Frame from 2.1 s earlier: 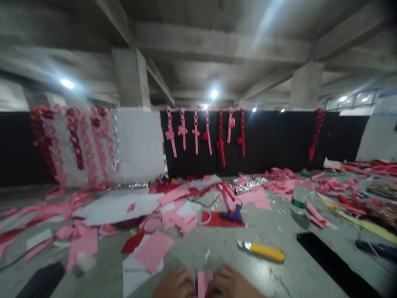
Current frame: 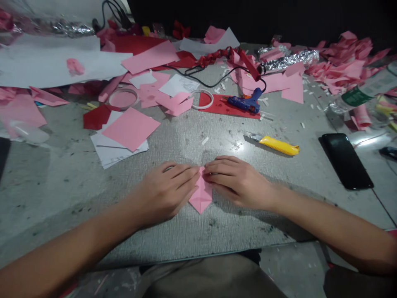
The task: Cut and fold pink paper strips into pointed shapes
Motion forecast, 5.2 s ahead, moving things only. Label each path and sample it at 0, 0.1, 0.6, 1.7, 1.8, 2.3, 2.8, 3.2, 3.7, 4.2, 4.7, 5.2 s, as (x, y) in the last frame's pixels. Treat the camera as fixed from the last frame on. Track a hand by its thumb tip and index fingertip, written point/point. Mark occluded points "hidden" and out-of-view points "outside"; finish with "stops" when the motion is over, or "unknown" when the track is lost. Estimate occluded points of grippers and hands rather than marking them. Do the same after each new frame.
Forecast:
left hand: (191, 186)/(200, 178) (193, 187)/(201, 178) (195, 191)/(202, 178) (193, 187)/(201, 179) (193, 188)/(201, 179) (194, 188)/(201, 177) (192, 191)/(202, 177) (186, 191)/(201, 180) (185, 190)/(201, 178) (192, 194)/(200, 181) (196, 197)/(204, 182) (195, 196)/(202, 182)
right hand: (213, 185)/(202, 184) (213, 185)/(203, 184) (213, 185)/(203, 185) (213, 185)/(203, 184) (213, 185)/(203, 184) (213, 186)/(203, 185) (213, 186)/(203, 186) (213, 186)/(203, 187) (214, 186)/(204, 187) (214, 181)/(206, 178) (214, 177)/(205, 175) (208, 192)/(204, 175)

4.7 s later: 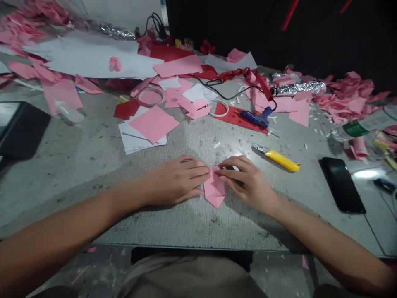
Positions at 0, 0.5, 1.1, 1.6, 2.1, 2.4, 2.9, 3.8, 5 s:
left hand: (203, 193)/(212, 181) (202, 192)/(209, 181) (203, 194)/(209, 181) (203, 193)/(209, 180) (203, 192)/(210, 179) (203, 191)/(211, 178) (203, 189)/(210, 179) (194, 184)/(213, 179) (201, 183)/(209, 176)
right hand: (223, 177)/(214, 175) (216, 190)/(213, 174) (216, 189)/(212, 180) (218, 187)/(210, 183) (219, 188)/(211, 183) (219, 187)/(210, 184) (222, 180)/(211, 177) (222, 182)/(210, 176) (225, 178)/(218, 179)

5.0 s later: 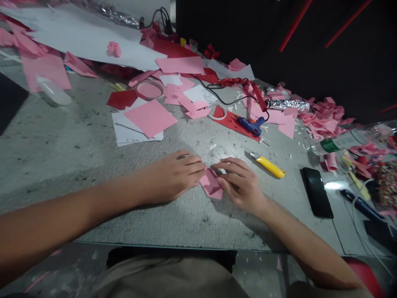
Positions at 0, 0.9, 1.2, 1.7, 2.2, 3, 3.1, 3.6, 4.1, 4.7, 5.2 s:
folded pointed pink paper: (212, 184) (209, 164) (213, 164) (213, 162) (210, 169) (211, 174) (211, 176) (209, 175) (211, 181) (211, 182) (206, 133)
left hand: (195, 182)/(204, 176) (197, 166)/(196, 166) (201, 165)/(201, 166) (203, 161)/(205, 157) (209, 175)/(213, 172) (205, 175)/(203, 183) (206, 178)/(204, 183) (203, 175)/(191, 184) (204, 180)/(197, 190) (205, 182)/(199, 190) (197, 145)/(185, 161)
right hand: (219, 179)/(213, 179) (221, 168)/(217, 171) (226, 166)/(224, 169) (225, 167)/(224, 162) (221, 174)/(215, 174) (218, 178)/(211, 183) (218, 179)/(212, 185) (218, 178)/(216, 190) (216, 184)/(212, 194) (218, 180)/(213, 192) (230, 163)/(223, 173)

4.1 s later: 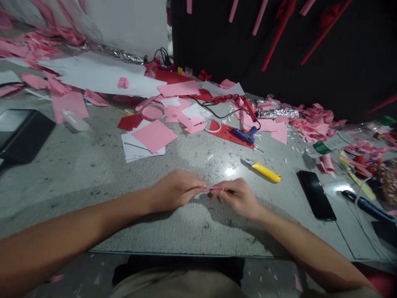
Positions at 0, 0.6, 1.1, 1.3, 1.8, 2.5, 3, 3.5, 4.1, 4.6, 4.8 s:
folded pointed pink paper: (210, 189) (209, 189) (202, 145) (195, 148) (207, 151) (211, 136) stops
pink paper square: (154, 136) (154, 136) (154, 136) (154, 136) (154, 136) (162, 134) (191, 153) (224, 179) (217, 196) stops
left hand: (203, 188)/(197, 197) (204, 189)/(200, 197) (194, 157)/(185, 171) (196, 159)/(191, 166) (201, 177)/(204, 165) (170, 144)/(169, 137) (189, 156)/(188, 158) (218, 178)/(210, 181) (218, 185)/(206, 195) (217, 183)/(210, 193) (216, 182)/(209, 194)
right hand: (214, 190)/(212, 200) (215, 187)/(212, 199) (225, 170)/(220, 180) (223, 172)/(220, 184) (219, 176)/(219, 191) (220, 177)/(222, 192) (215, 183)/(210, 188) (223, 181)/(218, 184) (215, 192)/(211, 196) (214, 192)/(206, 190) (213, 191)/(205, 191)

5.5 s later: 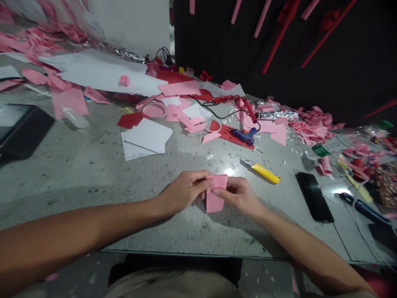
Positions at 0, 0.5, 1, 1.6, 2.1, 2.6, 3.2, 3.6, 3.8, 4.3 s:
pink paper square: (216, 193) (218, 198) (217, 200) (219, 205) (219, 202) (220, 196) (217, 186) (214, 179) (214, 177) (214, 176)
left hand: (215, 181)/(208, 194) (217, 184)/(209, 196) (217, 185)/(210, 196) (218, 187)/(205, 200) (216, 184)/(208, 196) (213, 181)/(208, 192) (206, 173)/(205, 183) (204, 166)/(201, 178) (208, 168)/(204, 180) (208, 171)/(202, 185)
right hand: (212, 192)/(206, 191) (217, 186)/(208, 192) (219, 184)/(217, 200) (221, 182)/(223, 202) (219, 185)/(222, 203) (217, 189)/(223, 205) (215, 191)/(226, 206) (215, 189)/(218, 205) (216, 185)/(215, 200) (215, 186)/(214, 199)

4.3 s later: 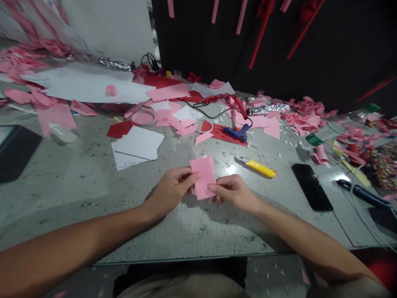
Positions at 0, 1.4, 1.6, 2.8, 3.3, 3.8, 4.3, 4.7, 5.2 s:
pink paper square: (203, 178) (204, 179) (205, 180) (205, 181) (206, 184) (207, 187) (209, 195) stops
left hand: (200, 173)/(196, 188) (201, 174)/(196, 190) (202, 175)/(195, 191) (202, 177)/(197, 191) (204, 179)/(197, 192) (206, 181)/(201, 194) (209, 188)/(198, 202) (209, 191)/(197, 204) (210, 192)/(199, 205)
right hand: (208, 187)/(209, 200) (210, 190)/(213, 205) (210, 190)/(213, 205) (211, 188)/(218, 205) (211, 189)/(217, 205) (212, 186)/(217, 203) (215, 183)/(219, 203) (215, 181)/(217, 201) (218, 177)/(219, 200)

